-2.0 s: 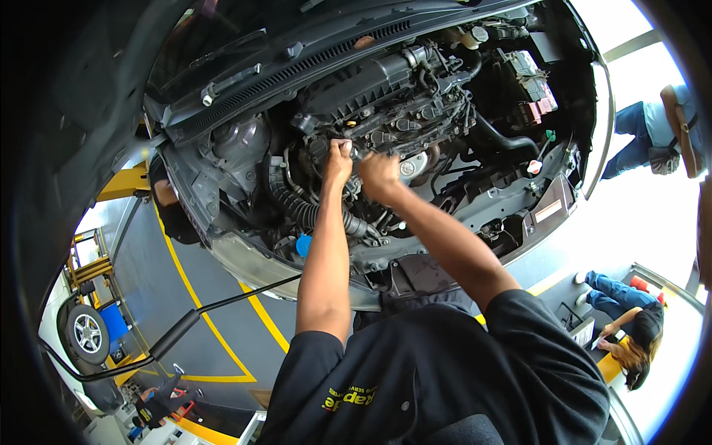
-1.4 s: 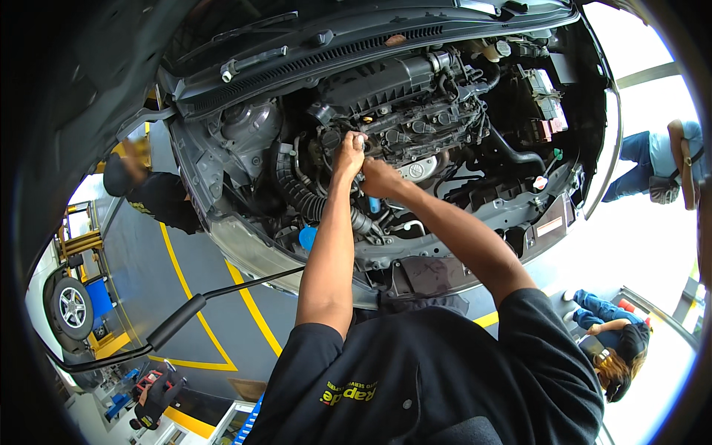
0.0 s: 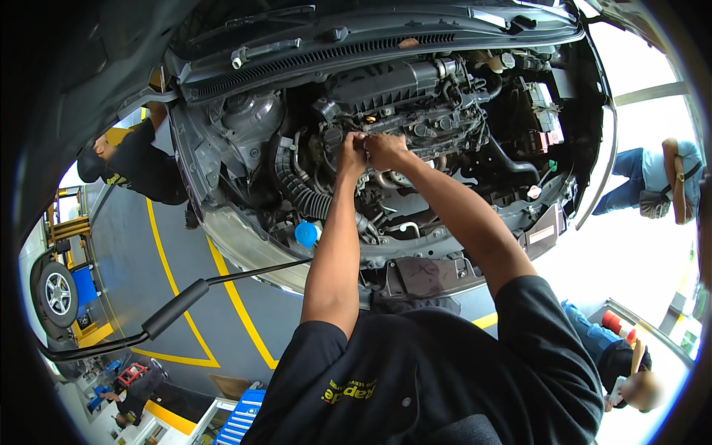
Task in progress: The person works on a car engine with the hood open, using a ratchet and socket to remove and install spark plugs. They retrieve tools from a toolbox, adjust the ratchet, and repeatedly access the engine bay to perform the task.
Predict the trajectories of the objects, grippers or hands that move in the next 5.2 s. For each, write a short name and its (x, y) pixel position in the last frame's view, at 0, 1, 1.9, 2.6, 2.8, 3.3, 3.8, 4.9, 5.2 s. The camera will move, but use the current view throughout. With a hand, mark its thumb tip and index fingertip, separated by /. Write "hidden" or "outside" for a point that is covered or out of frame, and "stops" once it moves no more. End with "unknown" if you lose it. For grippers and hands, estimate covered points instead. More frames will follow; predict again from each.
blue-handled ratchet wrench: (384, 156) (413, 159) (382, 184) (387, 186) (399, 119) (399, 148) (399, 178) (445, 219) (478, 263)
right hand: (369, 156)/(366, 149) (369, 153)/(371, 149) (360, 157)/(361, 153) (357, 164)/(359, 162) (364, 150)/(365, 142) (367, 156)/(366, 148) (356, 148)/(363, 149) (395, 207)/(394, 193) (439, 246)/(443, 237)

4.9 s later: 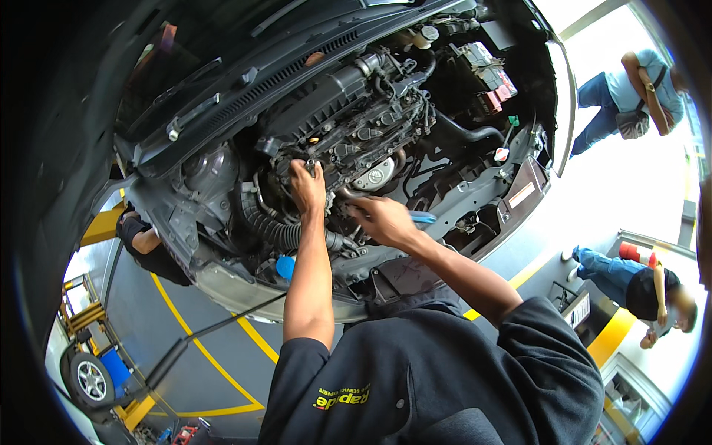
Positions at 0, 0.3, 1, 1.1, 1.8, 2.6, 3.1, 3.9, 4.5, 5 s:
blue-handled ratchet wrench: (407, 216) (462, 245) (458, 238) (461, 240) (454, 235) (455, 234) (455, 236) (448, 242) stops
spark plug socket with extension bar: (311, 167) (311, 163) (309, 153) (309, 152) (307, 150) (306, 152) hidden hidden hidden hidden
left hand: (317, 163)/(306, 165) (318, 161)/(307, 166) (312, 155)/(301, 165) (313, 155)/(300, 165) (313, 158)/(302, 153) (316, 160)/(303, 155) (322, 158)/(309, 150) (309, 162)/(305, 157) (311, 158)/(302, 162) (312, 160)/(302, 156)
right hand: (352, 221)/(349, 206) (417, 241)/(419, 230) (415, 246)/(416, 236) (416, 247)/(419, 238) (414, 243)/(418, 237) (415, 240)/(417, 235) (414, 242)/(415, 232) (403, 263)/(395, 242) stops

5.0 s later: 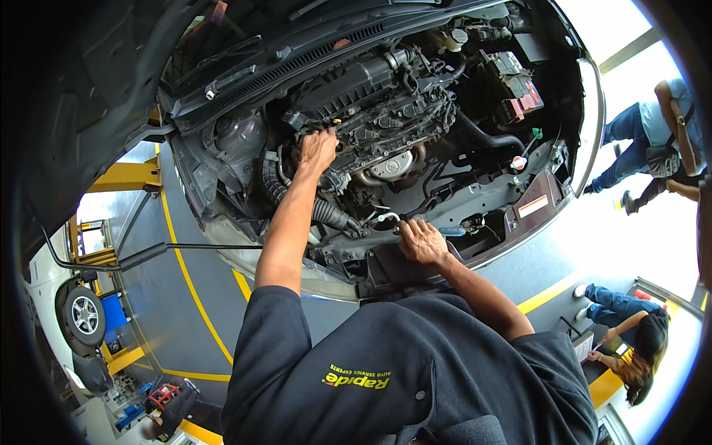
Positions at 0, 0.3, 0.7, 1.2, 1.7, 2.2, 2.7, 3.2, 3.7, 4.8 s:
blue-handled ratchet wrench: (444, 231) (443, 232) (445, 232) (445, 232) (445, 231) (444, 231) (445, 232) (399, 235) (341, 329) outside
spark plug socket with extension bar: hidden hidden hidden hidden hidden hidden (324, 144) (329, 207) (325, 306) outside
spark plug: hidden hidden hidden hidden hidden hidden hidden (346, 152) (336, 262) outside
left hand: (334, 140)/(325, 135) (336, 134)/(327, 127) (332, 139)/(325, 139) (328, 142)/(328, 132) (332, 142)/(329, 132) (334, 140)/(330, 135) (306, 136)/(300, 146) (304, 271)/(322, 273) (320, 353)/(326, 337) outside
right hand: (397, 245)/(394, 223) (397, 246)/(393, 223) (398, 242)/(397, 221) (398, 244)/(397, 225) (397, 246)/(395, 224) (396, 244)/(394, 221) (400, 241)/(399, 220) (371, 252)/(370, 226) (314, 339)/(329, 329) outside/(296, 429)

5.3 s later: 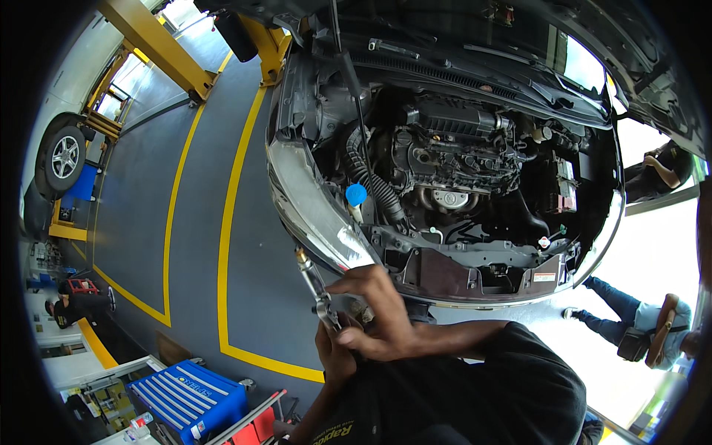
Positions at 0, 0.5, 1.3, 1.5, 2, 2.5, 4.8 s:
blue-handled ratchet wrench: (334, 323) (329, 330) (331, 321) (327, 324) (304, 330) (279, 347) hidden
spark plug socket with extension bar: (318, 290) (298, 308) (312, 297) (308, 300) (283, 308) (257, 325) hidden
spark plug: (303, 258) (270, 286) (288, 270) (284, 274) (256, 283) (232, 302) hidden
black ignition coil: (393, 49) (383, 45) (434, 141) (431, 141) (430, 144) (433, 156) hidden
left hand: (330, 323)/(342, 318) (338, 316)/(336, 324) (335, 308)/(344, 314) (329, 309)/(338, 316) (305, 316)/(315, 321) (274, 333)/(285, 339) (74, 369)/(75, 372)
right hand: (340, 327)/(343, 277) (388, 50)/(367, 41) (431, 149)/(428, 127) (433, 150)/(427, 129) (434, 153)/(424, 136) (435, 166)/(424, 144) (133, 273)/(136, 271)

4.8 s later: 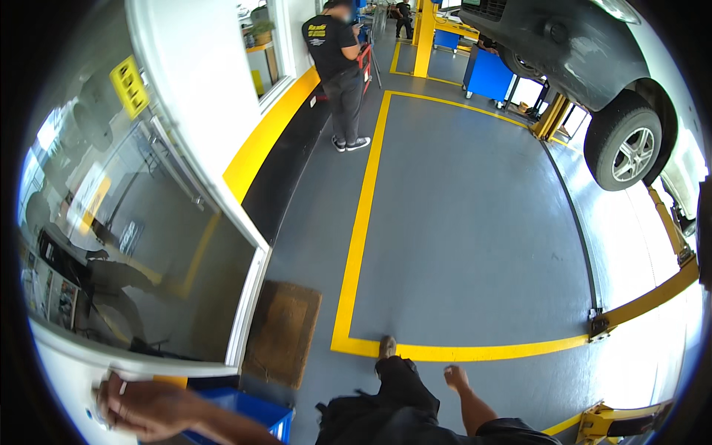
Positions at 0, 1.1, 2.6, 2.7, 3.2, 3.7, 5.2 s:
left hand: (106, 392)/(99, 378) (413, 32)/(415, 31) (382, 64)/(382, 64) (384, 61)/(384, 61) (390, 46)/(390, 48) (386, 42)/(386, 43) (386, 24)/(386, 25)
right hand: (446, 371)/(445, 371) (469, 192)/(469, 194) (411, 54)/(411, 56) (410, 52)/(410, 54) (410, 48)/(410, 49) (404, 35)/(403, 37) (406, 16)/(406, 16)

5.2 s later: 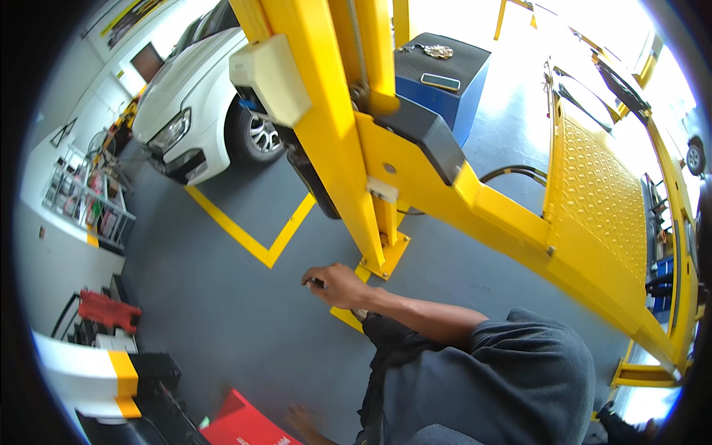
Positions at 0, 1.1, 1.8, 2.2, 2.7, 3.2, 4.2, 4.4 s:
smartphone in a light case: (441, 81) (441, 81) (441, 81) (443, 83) (441, 81) outside outside (252, 15)
left hand: (294, 402)/(297, 401) (216, 182)/(218, 185) (290, 109)/(290, 113) (344, 81)/(344, 84) (410, 35)/(415, 41) outside outside (246, 3)/outside
right hand: (312, 286)/(306, 282) (308, 55)/(314, 52) (424, 92)/(439, 92) (432, 85)/(440, 95) (431, 78)/(428, 97) (373, 13)/(389, 7) (272, 135)/(274, 132) (261, 134)/(262, 132)

